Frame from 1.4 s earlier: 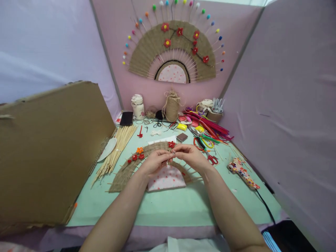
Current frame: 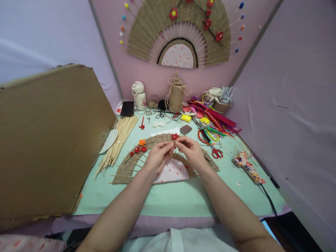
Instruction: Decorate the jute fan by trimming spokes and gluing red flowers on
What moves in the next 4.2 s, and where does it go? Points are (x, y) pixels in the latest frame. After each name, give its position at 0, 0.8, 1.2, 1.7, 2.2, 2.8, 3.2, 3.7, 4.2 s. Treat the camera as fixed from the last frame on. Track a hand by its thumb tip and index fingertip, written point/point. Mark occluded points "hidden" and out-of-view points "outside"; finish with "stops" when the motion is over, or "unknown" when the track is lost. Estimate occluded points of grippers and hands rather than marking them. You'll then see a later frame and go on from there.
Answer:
left hand: (176, 144)/(174, 144) (174, 145)/(174, 143) (176, 144)/(174, 143) (176, 144)/(174, 143) (177, 146)/(176, 146) (180, 148)/(176, 141) (175, 146)/(175, 147) (163, 138)/(160, 132) (147, 128)/(145, 126)
right hand: (176, 142)/(175, 142) (175, 146)/(174, 142) (174, 144)/(175, 143) (176, 143)/(176, 144) (175, 147)/(173, 143) (178, 144)/(174, 146) (177, 146)/(173, 149) (180, 142)/(178, 144) (182, 141)/(179, 143)

